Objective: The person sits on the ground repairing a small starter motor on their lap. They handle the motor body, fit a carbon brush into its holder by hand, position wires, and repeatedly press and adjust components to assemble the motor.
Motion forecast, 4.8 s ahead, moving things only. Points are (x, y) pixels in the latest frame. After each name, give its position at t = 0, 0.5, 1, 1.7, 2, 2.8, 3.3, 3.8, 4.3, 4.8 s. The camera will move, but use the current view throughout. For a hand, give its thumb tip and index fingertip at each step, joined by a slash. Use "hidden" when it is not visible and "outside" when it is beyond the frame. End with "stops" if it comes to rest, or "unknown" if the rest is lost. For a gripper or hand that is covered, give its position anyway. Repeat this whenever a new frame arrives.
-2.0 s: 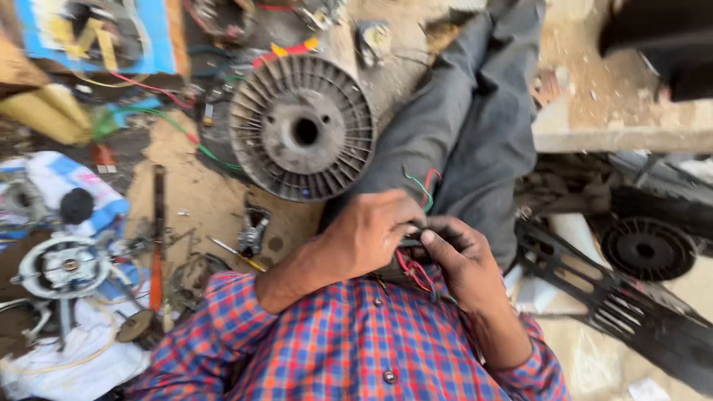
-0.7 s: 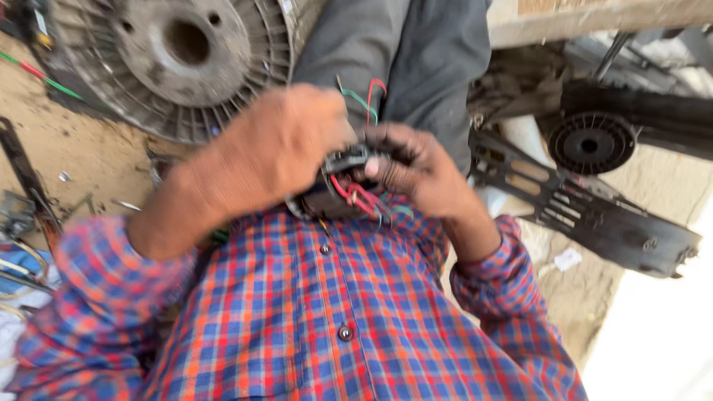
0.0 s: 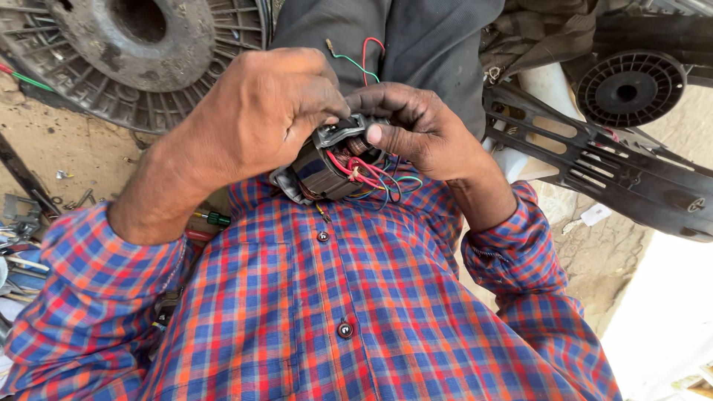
small electric motor with coloured wires: (326, 165) (332, 165) (335, 181) (347, 178) (347, 184) (340, 169) (358, 165) (339, 147) (343, 140) (345, 122)
small grey carbon brush: hidden hidden hidden hidden hidden hidden hidden (283, 98) (244, 66) (294, 70)
left hand: (332, 112)/(337, 105) (330, 116)/(336, 104) (352, 230)/(353, 221) (360, 220)/(352, 197) (325, 213)/(320, 188) (196, 130)/(207, 129) (340, 158)/(348, 133) (257, 94)/(251, 89) (194, 86)/(195, 76) (262, 96)/(265, 87)
right hand: (367, 133)/(345, 106) (375, 146)/(354, 118) (395, 216)/(374, 202) (396, 210)/(374, 193) (403, 200)/(385, 180) (409, 174)/(397, 152) (391, 170)/(372, 146) (391, 139)/(379, 110) (389, 108)/(371, 88) (343, 79)/(323, 52)

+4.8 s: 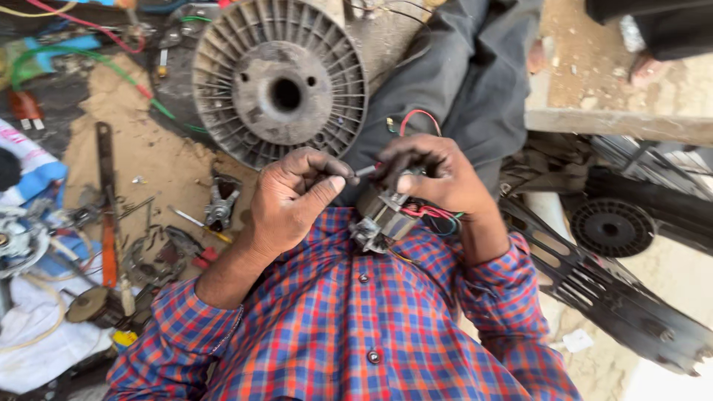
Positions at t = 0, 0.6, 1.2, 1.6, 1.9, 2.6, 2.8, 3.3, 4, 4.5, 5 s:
small electric motor with coloured wires: (390, 214) (394, 204) (390, 199) (391, 198) (387, 197) (390, 200) (392, 202) (392, 198) (379, 202) (385, 206) (401, 198)
small grey carbon brush: (365, 170) hidden hidden hidden hidden hidden hidden hidden (237, 177) (378, 168) (395, 165)
small coil spring: hidden hidden hidden hidden hidden hidden hidden hidden hidden (359, 173) (380, 166)
left hand: (338, 182)/(341, 176) (266, 146)/(264, 139) (170, 205)/(169, 190) (156, 215)/(154, 204) (202, 196)/(202, 184) (182, 193)/(177, 191) (174, 192)/(161, 183) (164, 162)/(161, 161) (234, 197)/(238, 183) (368, 176)/(364, 164) (378, 172)/(376, 154)
right hand: (398, 185)/(387, 162) (402, 164)/(399, 162) (406, 150)/(399, 141) (407, 138)/(401, 152) (400, 141)/(396, 145) (405, 143)/(401, 144) (406, 145)/(402, 143) (406, 142)/(402, 141) (392, 149)/(387, 140) (378, 180)/(379, 163) (398, 171)/(395, 163)

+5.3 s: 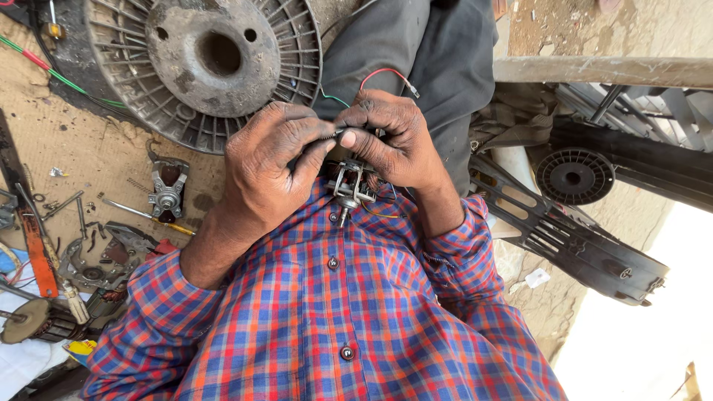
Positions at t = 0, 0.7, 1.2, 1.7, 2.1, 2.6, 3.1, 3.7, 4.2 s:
small electric motor with coloured wires: (354, 173) (357, 176) (356, 178) (356, 182) (353, 188) (354, 190) (351, 198) (365, 186) (364, 168)
small grey carbon brush: (341, 131) (340, 132) (335, 136) (335, 139) (330, 144) (332, 145) hidden hidden hidden
left hand: (332, 141)/(327, 125) (329, 142)/(330, 128) (326, 142)/(321, 133) (321, 144)/(318, 142) (323, 149)/(316, 139) (325, 148)/(319, 137) (275, 147)/(272, 138) (342, 144)/(338, 136) (170, 107)/(159, 96)
right hand: (342, 139)/(339, 129) (341, 140)/(341, 129) (339, 142)/(338, 133) (337, 146)/(338, 137) (337, 149)/(338, 139) (335, 152)/(341, 146) (347, 146)/(355, 146) (351, 155)/(361, 154) (400, 120)/(392, 126)

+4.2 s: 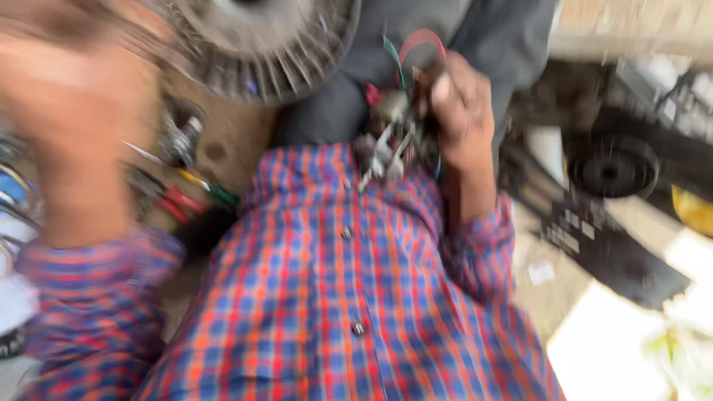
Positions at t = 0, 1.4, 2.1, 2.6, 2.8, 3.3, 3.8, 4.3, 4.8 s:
small electric motor with coloured wires: (392, 131) (452, 101) stops
small coil spring: hidden (190, 90) (290, 112) (319, 118) (326, 125) (326, 111) (334, 120) (336, 110) (341, 116)
left hand: (176, 32)/(164, 17) (218, 94)/(201, 76) (291, 116)/(283, 98) (316, 120)/(304, 111) (319, 122)/(313, 116) (317, 114)/(304, 106) (323, 122)/(327, 114) (320, 110)/(317, 102) (335, 118)/(329, 105)
right hand: (439, 81)/(427, 88) (279, 101)/(280, 46) (321, 114)/(319, 98) (326, 119)/(330, 110) (325, 126)/(326, 118) (341, 117)/(331, 102) (340, 125)/(331, 116) (357, 114)/(341, 100) (367, 111)/(354, 103)

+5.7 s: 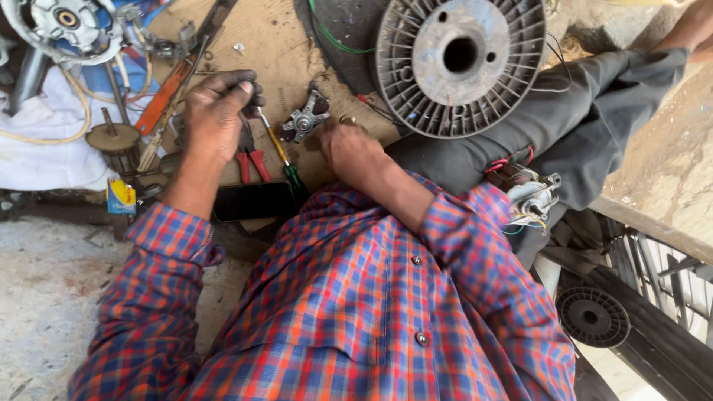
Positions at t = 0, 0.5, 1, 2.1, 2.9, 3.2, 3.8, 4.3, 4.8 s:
red-handled pliers: (247, 153) (247, 153) (244, 143) (296, 105) (301, 112) stops
left hand: (249, 84)/(250, 74) (248, 95)/(246, 79) (253, 153)/(219, 130) (236, 92)/(228, 99) (247, 72)/(243, 67) (251, 72)/(236, 58) (270, 82)/(255, 78) (266, 81)/(253, 80) (265, 78)/(257, 79)
right hand: (331, 146)/(324, 142) (339, 132)/(329, 123) (314, 164)/(305, 143) (285, 137)/(280, 124) (326, 168)/(300, 142) (325, 171)/(301, 149) (301, 159)/(301, 141) (296, 161)/(316, 125) (310, 162)/(307, 128)

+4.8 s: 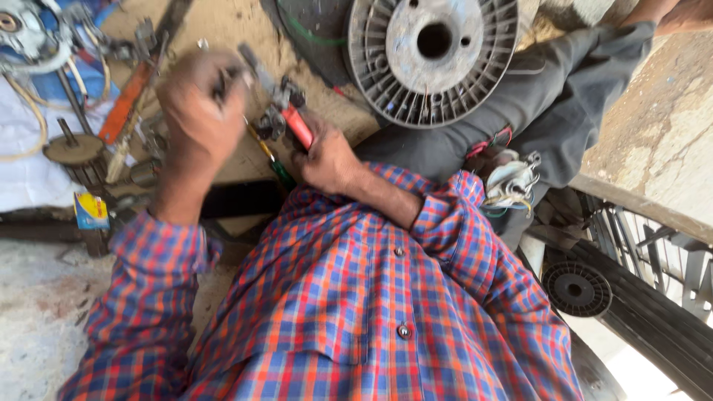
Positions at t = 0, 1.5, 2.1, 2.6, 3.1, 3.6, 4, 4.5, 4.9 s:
small grey carbon brush: hidden hidden hidden (345, 123) (345, 123) (376, 137) (405, 150) (449, 170) (410, 111)
red-handled pliers: (283, 105) (326, 0) stops
left hand: (244, 70)/(237, 72) (374, 159)/(373, 139) (410, 170)/(419, 159) (404, 180)/(407, 168) (249, 56)/(246, 60) (269, 81)/(271, 74) (305, 88)/(317, 80) (453, 163)/(467, 147) (427, 113)/(427, 99)
right hand: (297, 155)/(291, 120) (390, 165)/(389, 153) (418, 181)/(406, 174) (406, 186)/(396, 184) (575, 205)/(588, 186) (334, 136)/(333, 133) (343, 163)/(337, 145) (471, 176)/(499, 139) (522, 176)/(504, 142)

